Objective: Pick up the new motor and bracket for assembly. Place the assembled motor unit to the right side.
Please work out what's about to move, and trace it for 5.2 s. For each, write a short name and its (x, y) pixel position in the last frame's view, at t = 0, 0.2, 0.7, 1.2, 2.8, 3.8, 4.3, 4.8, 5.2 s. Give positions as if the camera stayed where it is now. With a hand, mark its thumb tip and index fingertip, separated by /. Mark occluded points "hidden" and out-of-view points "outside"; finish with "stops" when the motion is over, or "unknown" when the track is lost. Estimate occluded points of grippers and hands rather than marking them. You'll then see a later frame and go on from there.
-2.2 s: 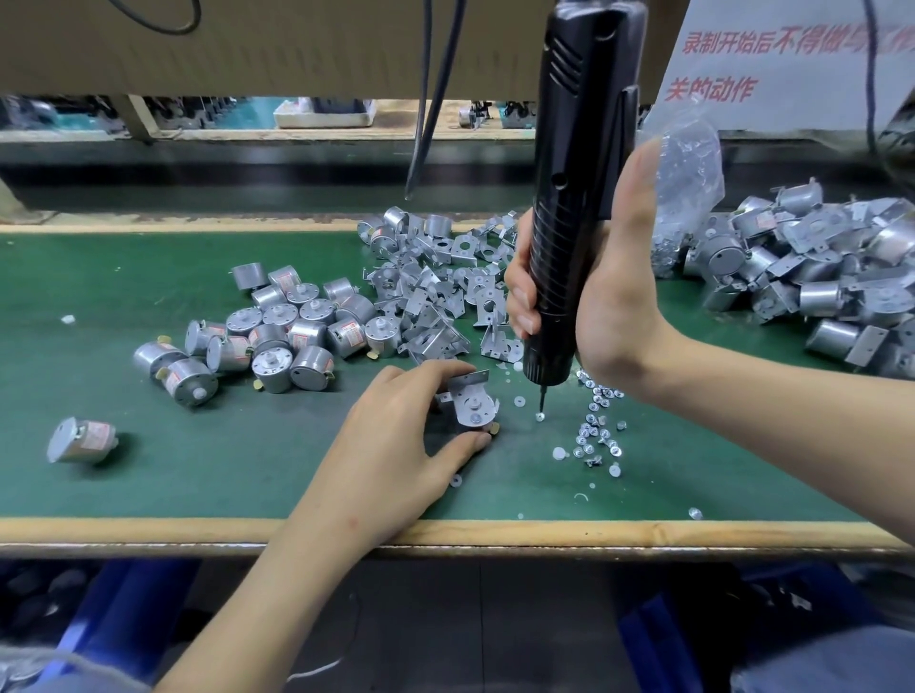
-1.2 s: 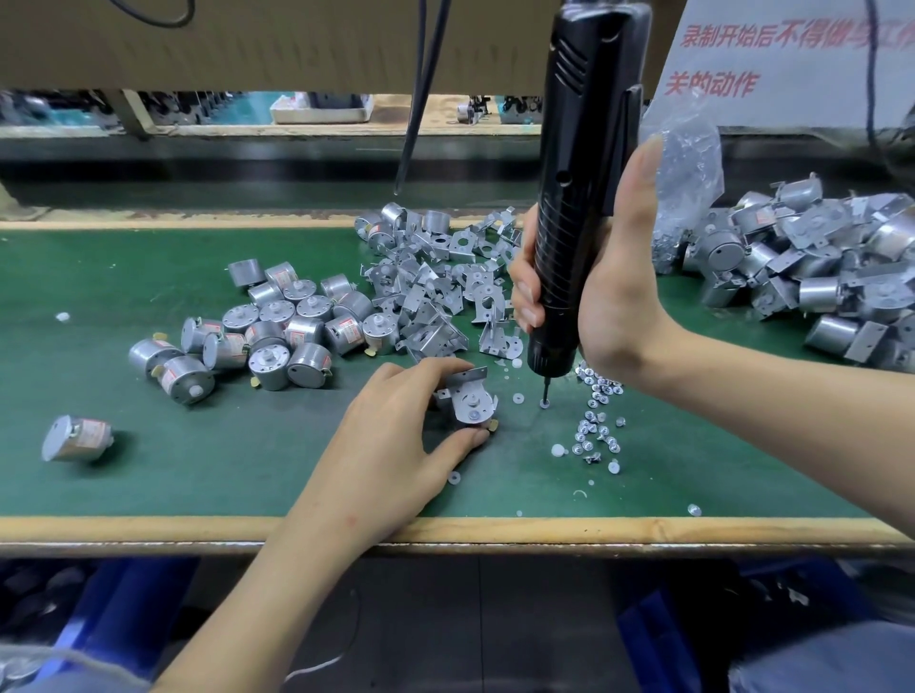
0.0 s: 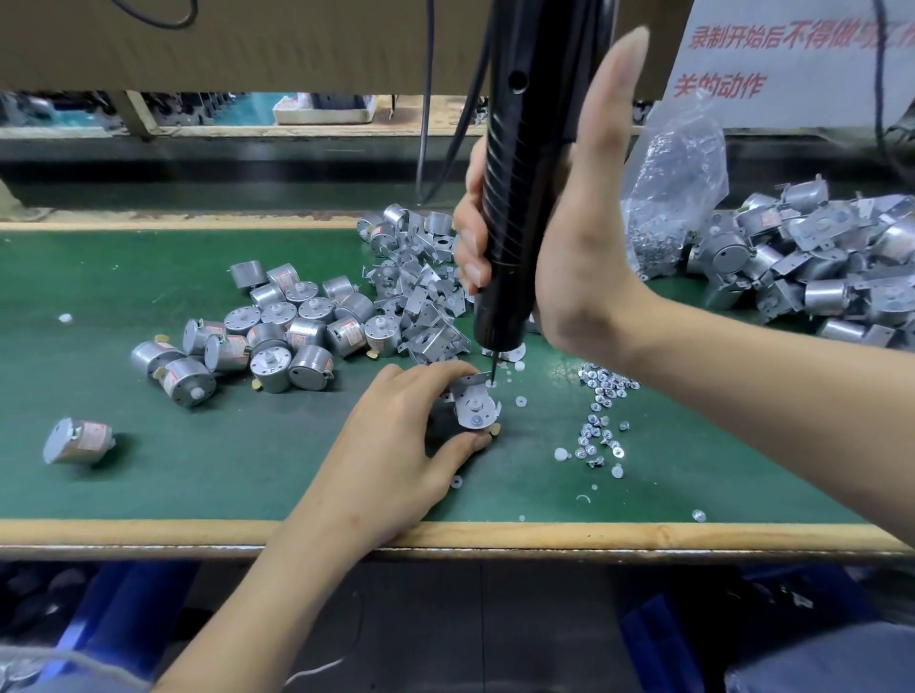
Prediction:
black electric screwdriver: (529, 136) (501, 148) (496, 161) (480, 152) (657, 28) (562, 141) (628, 171) (648, 176) (638, 179)
silver cylindrical motor: (312, 367) (312, 367) (312, 367) (312, 367) (312, 367) (326, 367) (424, 400) (444, 424) (449, 426)
silver cylindrical motor: (272, 369) (272, 369) (272, 369) (272, 369) (272, 369) (282, 360) (370, 379) (390, 377) (390, 377)
left hand: (489, 435)/(480, 370) (486, 433)/(474, 368) (485, 432)/(472, 370) (488, 430)/(472, 369) (487, 402)/(477, 363) (343, 384)/(311, 355) (438, 414)/(419, 383) (466, 449)/(458, 419) (468, 451)/(462, 397)
right hand: (603, 74)/(477, 203) (571, 88)/(451, 214) (559, 110)/(451, 233) (550, 86)/(444, 239) outside outside/(524, 66) outside/(594, 88) (709, 10)/(620, 94) (695, 28)/(605, 108)

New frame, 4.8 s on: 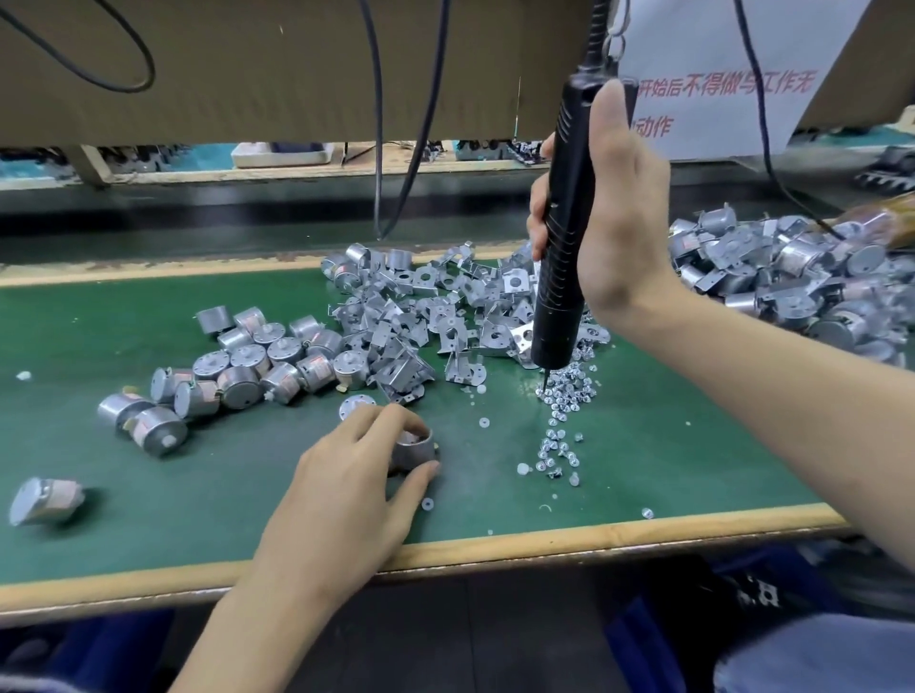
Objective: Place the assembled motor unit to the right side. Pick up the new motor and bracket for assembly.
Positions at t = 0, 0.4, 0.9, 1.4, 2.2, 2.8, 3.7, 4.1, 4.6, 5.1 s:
black electric screwdriver: (570, 221) (563, 224) (559, 223) (501, 219) (469, 185) hidden hidden hidden (405, 245) (427, 238)
metal mounting bracket: hidden hidden (406, 375) (403, 371) (413, 423) hidden hidden hidden (410, 443) (411, 438)
left hand: (435, 472)/(425, 444) (437, 473)/(428, 423) (420, 422)/(409, 401) (411, 387)/(387, 364) (391, 400)/(403, 412) unknown
right hand: (599, 96)/(541, 156) (590, 108)/(530, 166) (587, 104)/(531, 157) (514, 98)/(469, 177) (479, 71)/(433, 157) unknown

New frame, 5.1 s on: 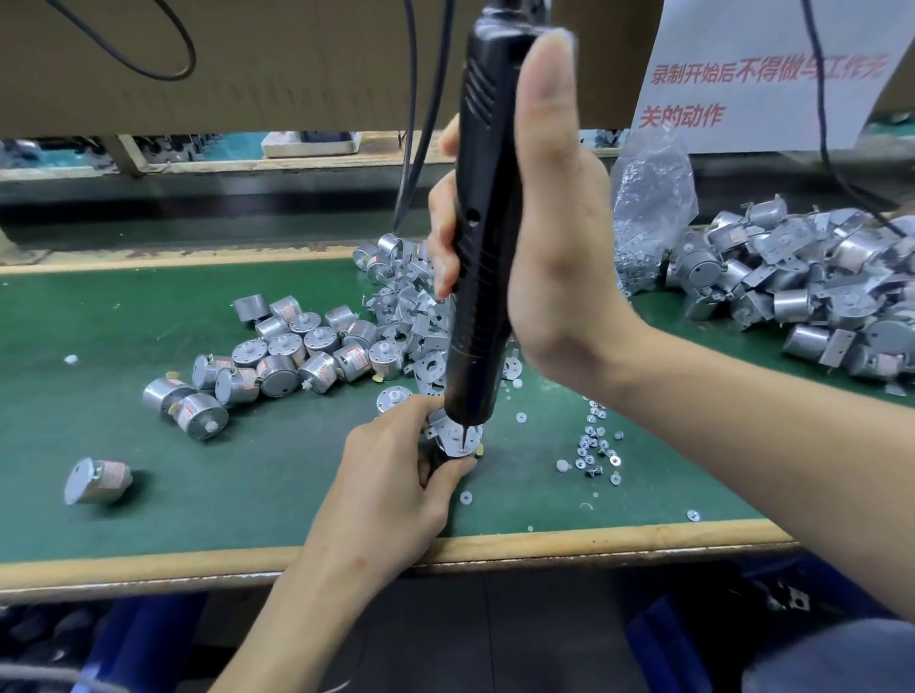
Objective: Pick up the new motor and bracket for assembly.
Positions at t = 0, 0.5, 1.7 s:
black electric screwdriver: (486, 226) (574, 248) (585, 246)
left hand: (471, 457)/(470, 433) (474, 459)/(464, 409) (474, 459)/(464, 407)
right hand: (524, 77)/(439, 171) (599, 105)/(523, 196) (620, 117)/(538, 198)

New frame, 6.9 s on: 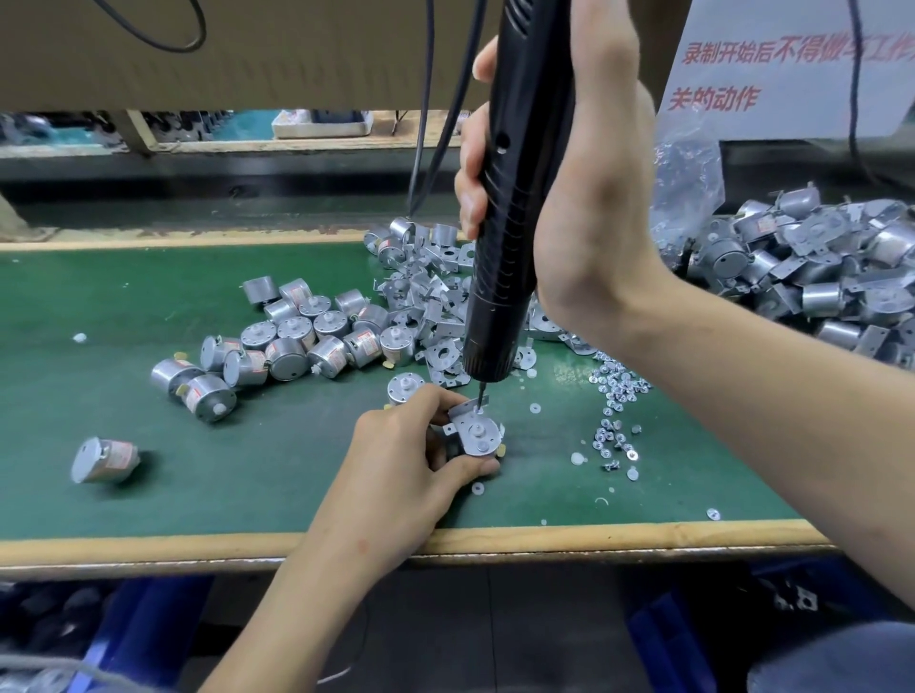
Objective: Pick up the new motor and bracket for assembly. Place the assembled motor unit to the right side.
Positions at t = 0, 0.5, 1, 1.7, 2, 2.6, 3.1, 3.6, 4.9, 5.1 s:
black electric screwdriver: hidden hidden (478, 186) (495, 186) outside outside outside (634, 76) (669, 189) (667, 187)
silver cylindrical motor: (479, 440) (480, 440) (479, 440) (481, 437) (495, 434) outside hidden hidden hidden hidden
silver cylindrical motor: (406, 389) (406, 389) (406, 389) (406, 389) (406, 389) (406, 389) (418, 395) (431, 402) (470, 417) (471, 417)
metal mounting bracket: (475, 426) (476, 426) (476, 426) (477, 424) (489, 420) outside hidden hidden hidden hidden
left hand: (501, 457)/(472, 409) (503, 456)/(479, 404) (500, 455)/(479, 407) (502, 454)/(479, 406) (518, 453)/(489, 417) (572, 428)/(549, 362) (484, 417)/(456, 367) (449, 418)/(431, 380) (505, 431)/(467, 413) (504, 431)/(465, 414)

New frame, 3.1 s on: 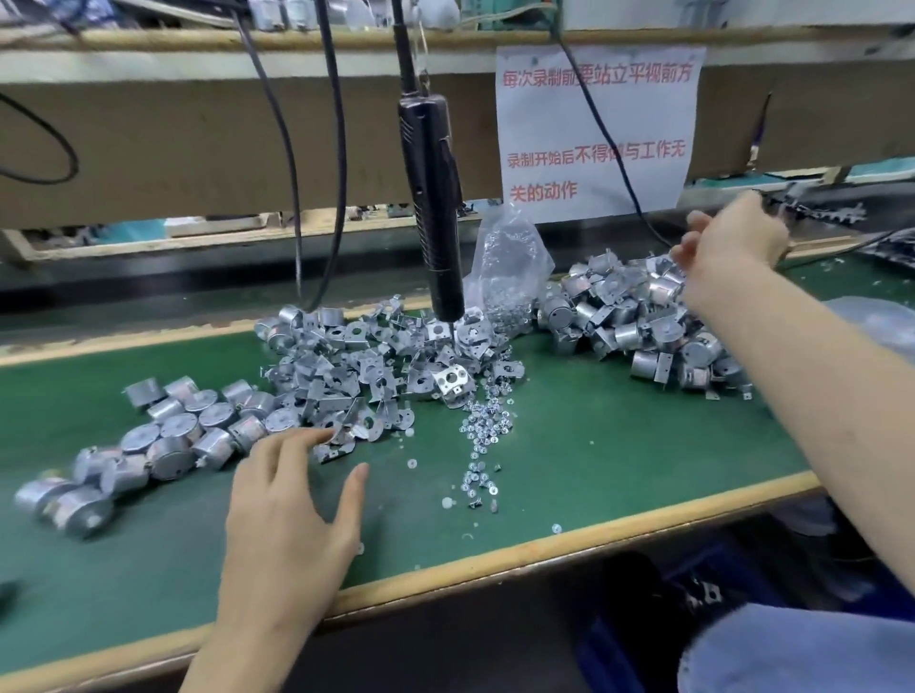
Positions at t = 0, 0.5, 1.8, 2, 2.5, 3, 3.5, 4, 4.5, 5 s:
black electric screwdriver: (433, 207) (353, 245) (406, 303) (401, 304) (385, 306) (399, 303) (403, 303) (408, 303) (383, 292) (328, 288)
silver cylindrical motor: (298, 470) (310, 474) (343, 480) stops
metal mounting bracket: hidden hidden hidden hidden hidden hidden hidden hidden (319, 458) (276, 459)
left hand: (359, 479)/(329, 439) (331, 486)/(312, 454) (379, 489)/(346, 478) (377, 489)/(345, 479) (379, 489)/(342, 485) (377, 491)/(340, 487) (378, 493)/(343, 476) (377, 488)/(327, 443) (373, 491)/(310, 442) (349, 484)/(282, 427)
right hand: (735, 215)/(707, 217) (341, 270)/(352, 254) (432, 243)/(415, 304) (427, 244)/(410, 306) (417, 242)/(401, 314) (429, 243)/(416, 309) (433, 243)/(411, 305) (437, 241)/(415, 303) (421, 232)/(390, 305) (365, 217)/(354, 309)

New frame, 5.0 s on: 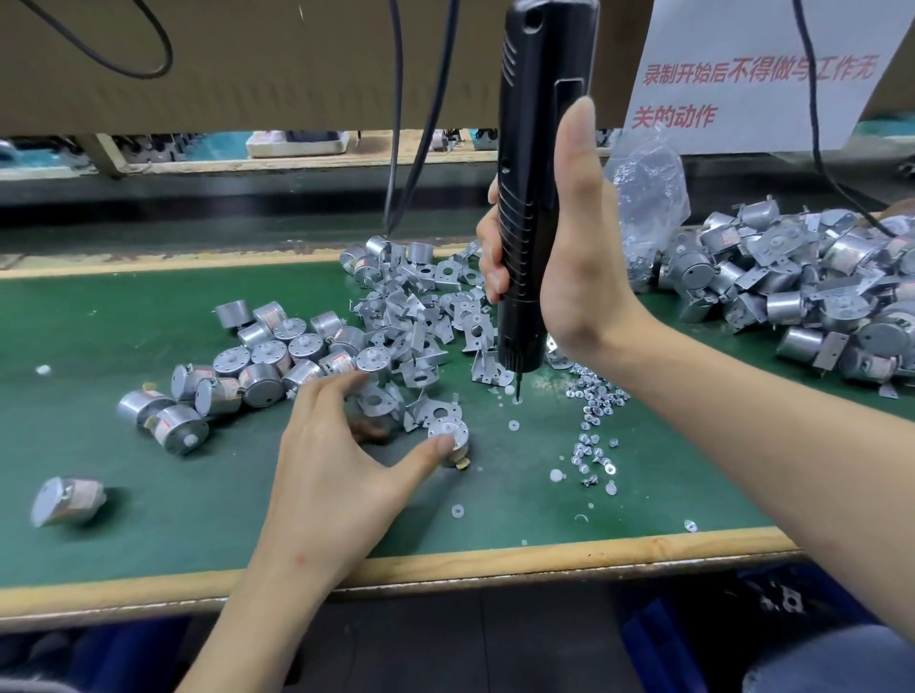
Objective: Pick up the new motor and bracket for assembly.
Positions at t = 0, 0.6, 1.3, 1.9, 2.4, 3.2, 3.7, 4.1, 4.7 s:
black electric screwdriver: (532, 186) (530, 174) (519, 193) (515, 196) (516, 198) (503, 187) (501, 178) (480, 205) (479, 208)
metal mounting bracket: (375, 403) (344, 412) (326, 420) (307, 407) (400, 410) (432, 420) (452, 438) stops
metal mounting bracket: hidden (359, 431) (342, 434) (326, 425) stops
left hand: (459, 444)/(380, 369) (307, 425)/(332, 394) (282, 416)/(303, 396) (324, 394)/(317, 377) (426, 453)/(411, 383) (445, 462)/(441, 397) (457, 465)/(456, 408) (458, 465)/(460, 413) (459, 463)/(459, 414)
right hand: (561, 96)/(485, 239) (563, 114)/(487, 230) (546, 122)/(482, 233) (538, 128)/(487, 225) (537, 127)/(481, 230) (527, 116)/(463, 234) (547, 94)/(456, 212) (527, 140)/(427, 251) (527, 150)/(425, 256)

